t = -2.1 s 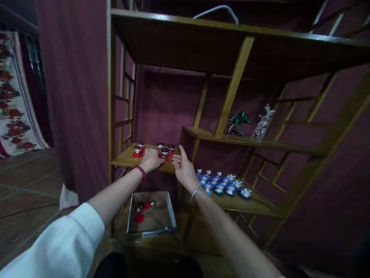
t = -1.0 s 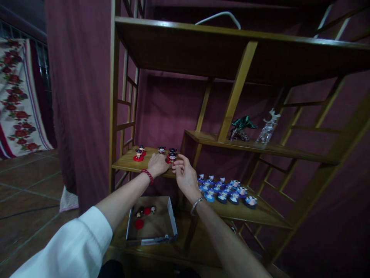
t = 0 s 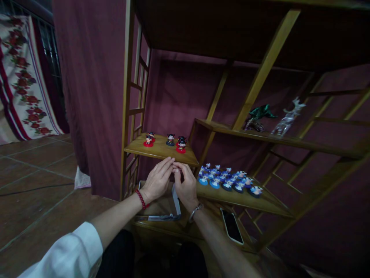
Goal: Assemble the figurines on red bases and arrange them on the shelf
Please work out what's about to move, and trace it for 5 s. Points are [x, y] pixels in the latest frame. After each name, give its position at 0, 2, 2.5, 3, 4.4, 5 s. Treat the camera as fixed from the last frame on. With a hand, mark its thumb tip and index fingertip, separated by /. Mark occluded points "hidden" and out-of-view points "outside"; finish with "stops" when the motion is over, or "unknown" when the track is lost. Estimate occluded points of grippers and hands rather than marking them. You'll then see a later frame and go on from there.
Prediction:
small figurine with black hair buns: hidden [146, 194] [146, 194] [146, 194] [156, 197] [159, 195]
left hand: [168, 176]/[176, 166] [146, 204]/[148, 197] [148, 203]/[146, 197] [147, 201]/[148, 196] [154, 197]/[155, 194] [158, 195]/[159, 192]
right hand: [179, 171]/[173, 166] [149, 196]/[146, 193] [147, 191]/[147, 189] [147, 192]/[146, 189] [157, 194]/[157, 190] [161, 195]/[160, 191]

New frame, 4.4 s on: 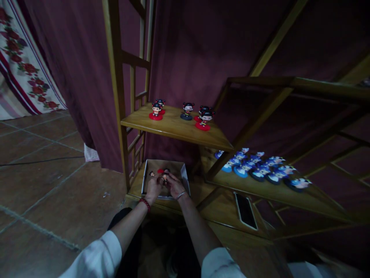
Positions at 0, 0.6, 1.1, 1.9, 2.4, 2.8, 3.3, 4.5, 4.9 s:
small figurine with black hair buns: [165, 178] [168, 179] [170, 179] [171, 182] [170, 182] stops
left hand: [162, 179]/[164, 175] [167, 178]/[168, 175] [168, 181]/[170, 178] [174, 186]/[174, 185] [173, 185]/[173, 184] [171, 187]/[170, 186] [168, 187]/[167, 187] [153, 187]/[155, 185] [155, 186]/[154, 179]
right hand: [166, 176]/[166, 172] [171, 180]/[170, 174] [172, 180]/[173, 174] [173, 183]/[174, 177] [172, 183]/[172, 176] [170, 184]/[170, 176] [169, 183]/[170, 179] stops

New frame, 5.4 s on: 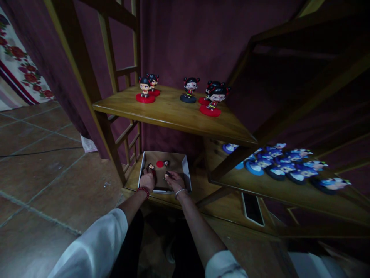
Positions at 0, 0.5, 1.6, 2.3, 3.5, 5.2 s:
left hand: [153, 177]/[151, 171] [157, 177]/[155, 169] [157, 181]/[160, 179] [159, 182]/[162, 179] [157, 180]/[160, 181] [157, 180]/[161, 181]
right hand: [165, 176]/[167, 173] [167, 175]/[169, 172] [164, 178]/[165, 175] [164, 180]/[163, 176] [165, 181]/[160, 178] [166, 185]/[163, 177]

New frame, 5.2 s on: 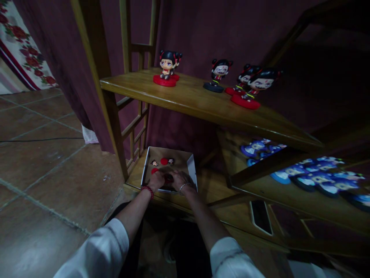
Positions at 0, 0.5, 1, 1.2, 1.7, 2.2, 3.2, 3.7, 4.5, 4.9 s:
small figurine with black hair buns: [169, 178] [174, 174] [175, 173] [177, 172] [183, 180] [188, 177] [207, 175] [233, 170] hidden [246, 73]
round red base: hidden [169, 175] [169, 176] [171, 180] [178, 189] [181, 188] [202, 191] [226, 187] [251, 95] [226, 98]
left hand: [161, 178]/[165, 180] [166, 174]/[169, 172] unknown

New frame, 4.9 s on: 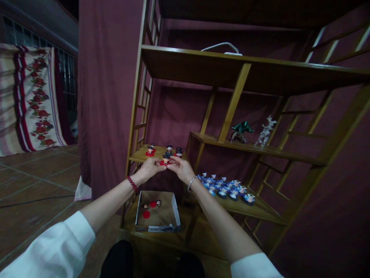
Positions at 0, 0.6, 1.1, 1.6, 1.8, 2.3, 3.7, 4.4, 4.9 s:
left hand: [167, 168]/[163, 168] [166, 167]/[162, 166] [167, 166]/[163, 164] [167, 165]/[163, 163] [167, 165]/[162, 164] [167, 165]/[162, 164] [168, 162]/[164, 162] [168, 161]/[163, 161] [167, 160]/[164, 161]
right hand: [167, 167]/[168, 157] [167, 165]/[167, 156] [178, 168]/[175, 164] [174, 170]/[170, 163] [174, 169]/[170, 163] [174, 169]/[169, 163] [174, 166]/[169, 162] [176, 164]/[171, 161] [173, 163]/[168, 160]

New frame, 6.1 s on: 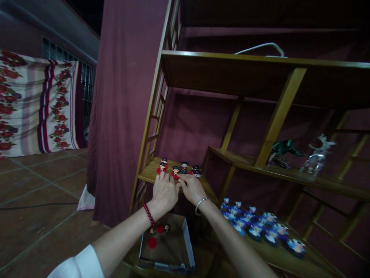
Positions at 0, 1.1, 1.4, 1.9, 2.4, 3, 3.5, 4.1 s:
left hand: [178, 183]/[174, 180] [176, 181]/[171, 179] [176, 182]/[171, 178] [187, 190]/[185, 188] [191, 191]/[191, 189] [185, 190]/[187, 188] [184, 190]/[186, 186] [171, 168]/[174, 166]
right hand: [180, 179]/[175, 175] [179, 178]/[173, 175] [184, 178]/[178, 174] [207, 187]/[201, 177] [202, 187]/[197, 178] [197, 186]/[192, 181] stops

